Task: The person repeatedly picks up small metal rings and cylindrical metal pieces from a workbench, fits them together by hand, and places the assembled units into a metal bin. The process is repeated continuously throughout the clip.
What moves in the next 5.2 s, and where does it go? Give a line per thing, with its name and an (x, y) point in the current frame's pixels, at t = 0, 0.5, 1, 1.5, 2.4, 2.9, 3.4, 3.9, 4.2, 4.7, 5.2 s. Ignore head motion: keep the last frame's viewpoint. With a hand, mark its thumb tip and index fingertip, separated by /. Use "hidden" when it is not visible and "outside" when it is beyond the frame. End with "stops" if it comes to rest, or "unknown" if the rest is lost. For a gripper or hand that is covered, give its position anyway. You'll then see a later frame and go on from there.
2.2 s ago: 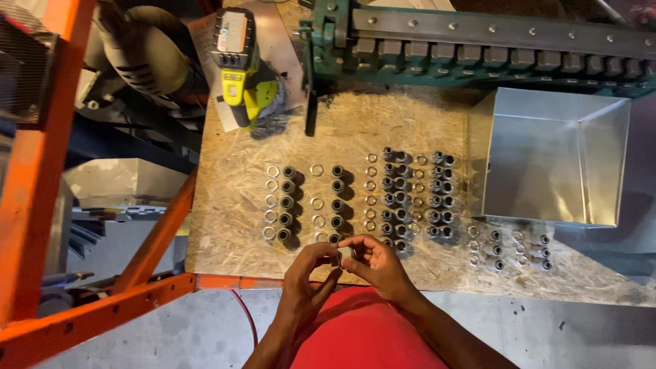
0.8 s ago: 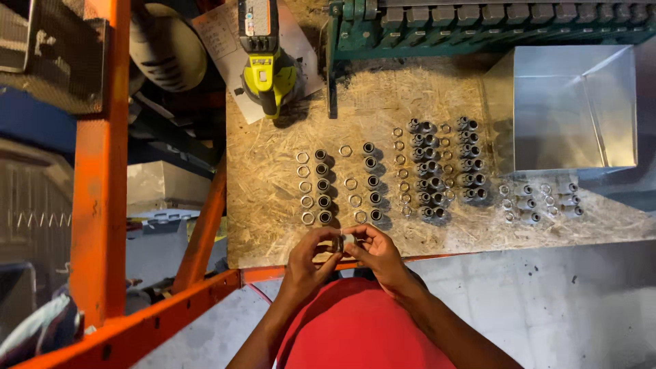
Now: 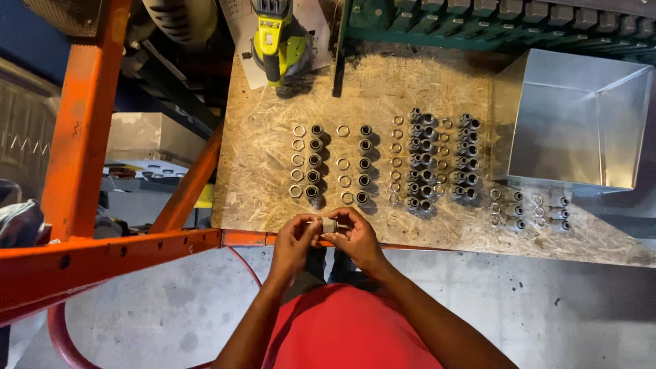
cylindrical metal fitting: (329, 225) (320, 214) (313, 210) stops
thin metal locknut ring: (318, 228) (293, 212) (296, 208) stops
cylindrical metal fitting: hidden hidden hidden hidden hidden (517, 133) (490, 173) (420, 215) (391, 212) (370, 204) (364, 192)
thin metal locknut ring: hidden hidden hidden hidden hidden hidden (471, 177) (409, 220) (380, 216) (360, 209) (353, 197)
left hand: (320, 225)/(321, 218) (298, 218)/(291, 204) (298, 212)/(294, 209) (297, 211)/(294, 209) (278, 192)/(282, 187) (301, 213)/(304, 206) (429, 226)/(430, 209) (411, 230)/(409, 215) (360, 213)/(369, 216) (359, 220)/(344, 194) (355, 209)/(348, 185)
right hand: (322, 235)/(328, 215) (316, 225)/(319, 199) (312, 220)/(318, 199) (309, 219)/(320, 204) (532, 156)/(525, 158) (508, 143)/(515, 129) (490, 172)/(486, 163) (410, 229)/(404, 213) (386, 225)/(383, 208) (369, 217)/(367, 199) (363, 207)/(363, 191)

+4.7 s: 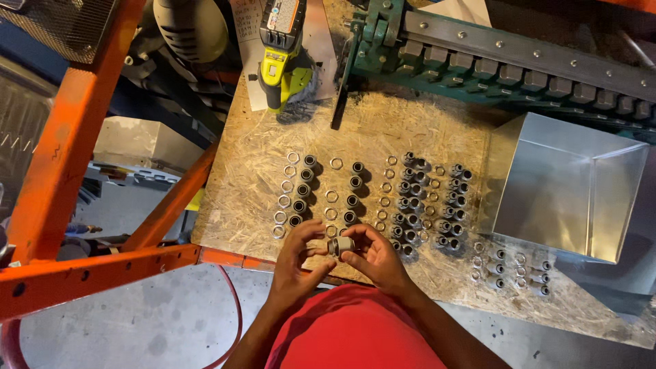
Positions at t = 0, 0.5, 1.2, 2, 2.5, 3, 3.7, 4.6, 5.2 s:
cylindrical metal fitting: (344, 244) (340, 233) (327, 228) (324, 144) (315, 145) stops
thin metal locknut ring: (335, 246) (330, 234) (313, 227) (298, 142) stops
cylindrical metal fitting: hidden hidden hidden hidden hidden hidden hidden (519, 181) (418, 266)
left hand: (331, 257)/(320, 229) (329, 246)/(325, 221) (303, 215)/(314, 215) (298, 149)/(304, 140) (301, 142)/(302, 139) (297, 141)/(300, 140) (291, 163)/(296, 155) (389, 282)/(400, 281) (410, 279)/(418, 266)
right hand: (343, 255)/(344, 236) (339, 243)/(342, 227) (328, 240)/(333, 225) (324, 153)/(319, 129) (318, 155)/(310, 138) (318, 154)/(308, 138) (463, 178)/(466, 164) (506, 186)/(520, 174) (416, 276)/(409, 258)

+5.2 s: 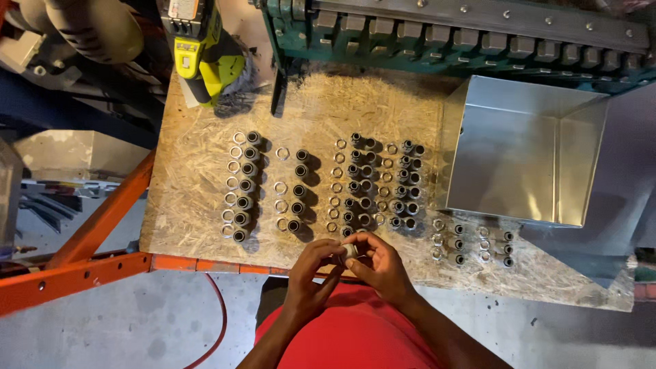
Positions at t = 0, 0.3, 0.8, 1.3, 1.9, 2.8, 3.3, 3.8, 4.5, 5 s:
cylindrical metal fitting: (350, 250) (333, 253) (294, 259) (283, 261) (283, 262) (287, 259) (291, 267) (299, 256) (295, 239) (294, 238)
thin metal locknut ring: (342, 253) (325, 255) (290, 258) (280, 260) (281, 260) (283, 257) (286, 264) (280, 254) hidden hidden
left hand: (340, 264)/(344, 251) (322, 268)/(324, 254) (283, 268)/(283, 251) (272, 273)/(272, 250) (264, 253)/(275, 243) (278, 268)/(280, 253) (280, 253)/(283, 262) (278, 261)/(278, 246) (279, 247)/(280, 236) (274, 249)/(276, 245)
right hand: (348, 260)/(345, 243) (333, 263)/(332, 245) (295, 269)/(299, 250) (284, 270)/(291, 252) (283, 270)/(294, 250) (287, 265)/(296, 251) (284, 279)/(297, 262) (291, 266)/(306, 250) (293, 246)/(304, 229) (291, 248)/(304, 228)

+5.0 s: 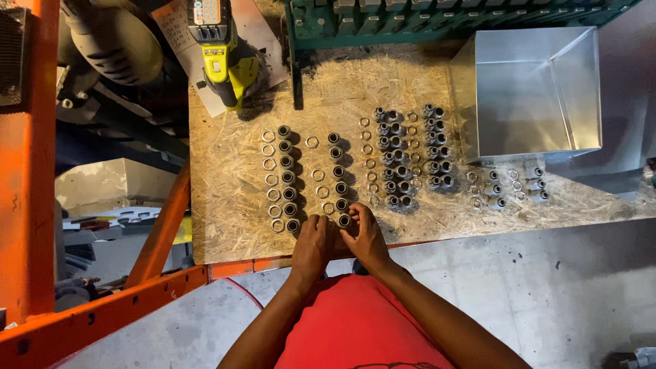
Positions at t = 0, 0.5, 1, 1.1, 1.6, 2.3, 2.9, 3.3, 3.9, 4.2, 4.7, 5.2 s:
cylindrical metal fitting: hidden hidden hidden hidden (477, 95) (406, 214) (370, 212) (360, 211) (354, 204) (350, 205) (349, 200) (351, 188)
thin metal locknut ring: hidden hidden hidden hidden hidden (405, 214) (364, 213) (352, 212) (346, 205) (341, 205) (339, 199) (341, 188)
left hand: (326, 236)/(327, 232) (347, 238)/(346, 227) (375, 242)/(373, 233) (376, 243)/(373, 234) (384, 240)/(380, 232) (413, 222)/(415, 208) (348, 201)/(349, 198) (340, 200)/(335, 188) (337, 201)/(338, 190) (340, 205)/(338, 196) (337, 199)/(337, 186) (335, 186)/(344, 171)
right hand: (342, 231)/(351, 209) (421, 190)/(429, 178) (480, 107)/(490, 95) (467, 104)/(482, 88) (470, 94)/(479, 82) (408, 220)/(400, 207) (373, 222)/(371, 204) (358, 221)/(362, 199) (351, 213)/(356, 194) (346, 214)/(352, 194) (345, 210)/(351, 192) (352, 196)/(358, 182)

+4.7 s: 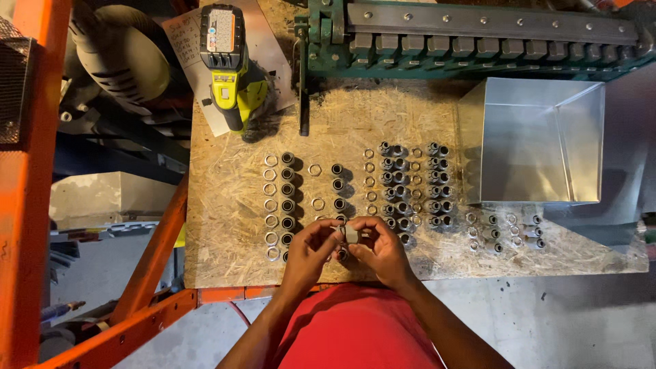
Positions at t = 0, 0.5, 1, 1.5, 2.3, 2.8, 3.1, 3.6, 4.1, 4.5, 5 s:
cylindrical metal fitting: (352, 235) (356, 224) (364, 173) (351, 146) (337, 151) (335, 154) stops
thin metal locknut ring: (342, 235) (347, 225) (321, 163) hidden hidden hidden hidden (318, 160) stops
cylindrical metal fitting: hidden hidden hidden hidden hidden hidden hidden hidden hidden (483, 125) (435, 238)
left hand: (341, 236)/(342, 222) (342, 227)/(352, 214) (326, 172)/(328, 155) (315, 156)/(316, 151) (314, 156)/(317, 152) (316, 155)/(318, 150) (317, 157)/(316, 150) (328, 182)/(333, 176) (321, 244)/(325, 238) (348, 255)/(355, 247) (423, 272)/(424, 249)
right hand: (348, 247)/(355, 227) (356, 232)/(362, 216) (358, 182)/(368, 168) (347, 157)/(343, 137) (341, 159)/(331, 142) (341, 162)/(330, 147) (343, 165)/(331, 148) (481, 145)/(483, 135) (476, 125)/(480, 110) (479, 133)/(479, 113) (449, 236)/(443, 233)

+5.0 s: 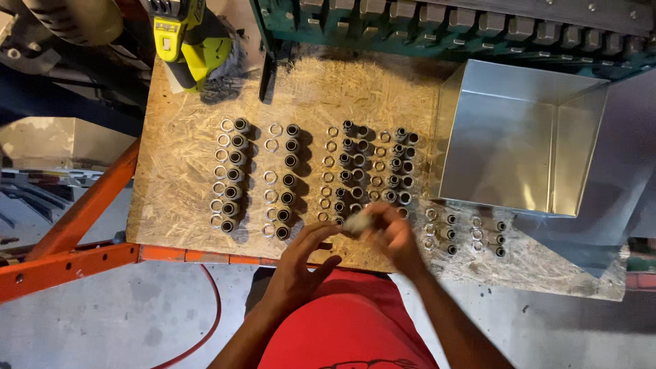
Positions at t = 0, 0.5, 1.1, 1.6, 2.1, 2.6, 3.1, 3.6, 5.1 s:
cylindrical metal fitting: (359, 222) (310, 247) (260, 235) (260, 227) (254, 228) (255, 223) (246, 219) (252, 228) (233, 243)
thin metal locknut ring: (351, 225) (303, 247) (253, 235) (253, 226) (245, 225) (238, 222) (236, 218) (219, 232) (211, 240)
left hand: (338, 257)/(340, 232) (298, 254)/(296, 246) (227, 220)/(236, 217) (215, 214)/(224, 199) (183, 198)/(215, 196) (216, 220)/(224, 188) (224, 216)/(239, 204) (215, 238)/(218, 223) (209, 250)/(208, 242)
right hand: (373, 223)/(369, 219) (311, 256)/(314, 236) (256, 250)/(266, 227) (251, 241)/(264, 219) (245, 242)/(258, 220) (248, 237)/(260, 216) (241, 232)/(256, 211) (242, 238)/(257, 219) (235, 252)/(238, 233)

